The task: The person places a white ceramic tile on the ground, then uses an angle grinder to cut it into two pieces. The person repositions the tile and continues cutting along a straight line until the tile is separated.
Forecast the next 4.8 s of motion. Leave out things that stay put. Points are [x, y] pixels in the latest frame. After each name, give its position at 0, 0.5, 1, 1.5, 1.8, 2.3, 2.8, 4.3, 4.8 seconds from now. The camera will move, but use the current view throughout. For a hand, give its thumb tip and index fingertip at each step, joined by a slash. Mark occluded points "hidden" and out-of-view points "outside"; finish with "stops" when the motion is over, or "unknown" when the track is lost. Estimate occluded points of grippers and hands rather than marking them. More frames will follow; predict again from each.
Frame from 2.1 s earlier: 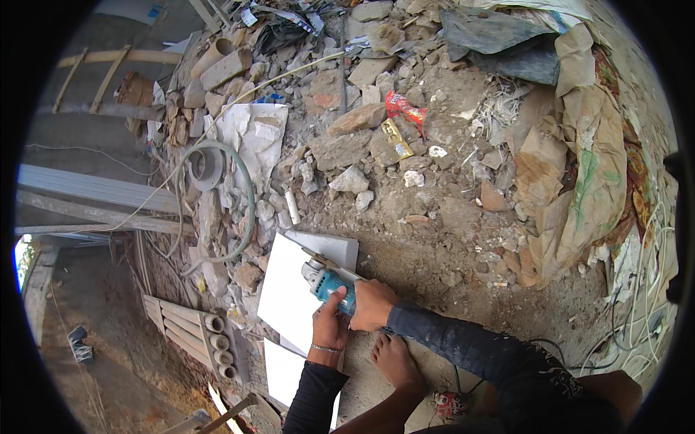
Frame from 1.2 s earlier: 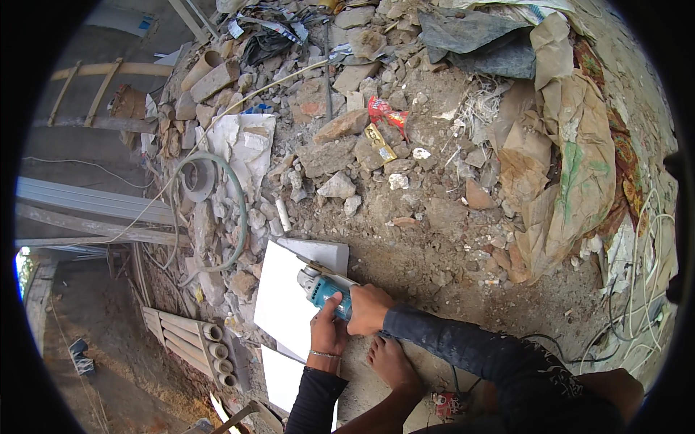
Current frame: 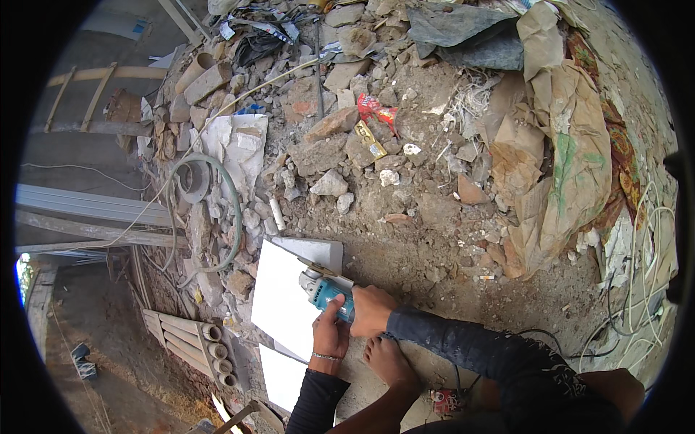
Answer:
right hand: [359, 325]/[364, 308] [361, 325]/[366, 310] [363, 327]/[367, 310] [365, 327]/[369, 310] [366, 327]/[370, 311] [367, 329]/[372, 310] stops

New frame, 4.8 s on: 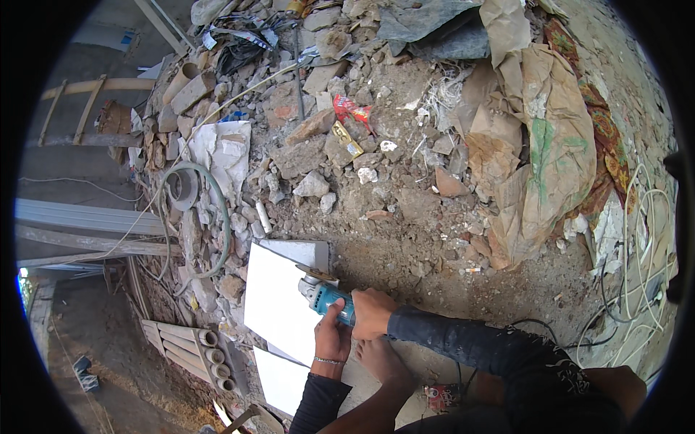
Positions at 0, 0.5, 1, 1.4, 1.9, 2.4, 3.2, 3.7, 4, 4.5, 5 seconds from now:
teal angle grinder: [327, 298] [327, 299] [328, 299] [330, 300] [322, 299] [299, 314] [270, 306] [294, 260] [297, 230] [361, 172] [381, 178]
white ceramic tile: [288, 305] [288, 305] [288, 305] [288, 305] [288, 305] [288, 305] [288, 305] [288, 305] [288, 305] [302, 299] [266, 305]

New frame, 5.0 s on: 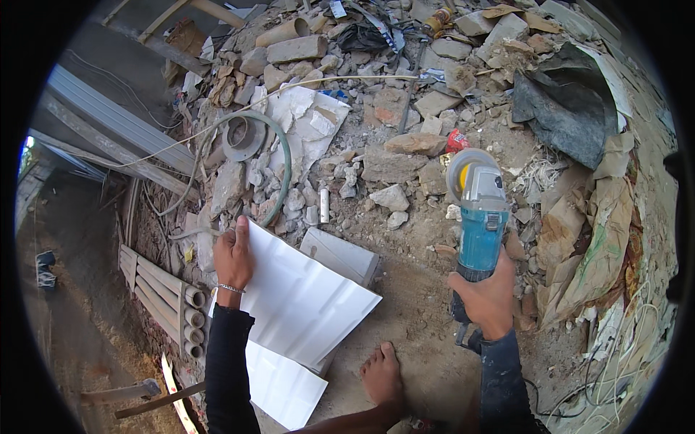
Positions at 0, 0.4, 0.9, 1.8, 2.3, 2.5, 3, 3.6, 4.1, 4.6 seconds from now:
teal angle grinder: [481, 224] [511, 215] [490, 214] [340, 332] [324, 380] [322, 385] [316, 392] [324, 380] [341, 352] [372, 307]
white ceramic tile: [300, 295] [253, 292] [269, 341] [289, 364] [288, 366] [288, 368] [286, 367] [288, 367] [286, 368] [290, 363]
left hand: [241, 218]/[238, 253] [154, 305]/[188, 310] [202, 384]/[219, 380] [248, 420]/[260, 411] [261, 422]/[267, 411] stops
right hand: [456, 273]/[472, 250] [480, 268]/[501, 238] [461, 281]/[483, 243] [381, 410]/[362, 354] outside/[351, 393] outside/[352, 400] outside/[343, 403] outside/[350, 394] [387, 423]/[369, 372] [419, 384]/[400, 326]

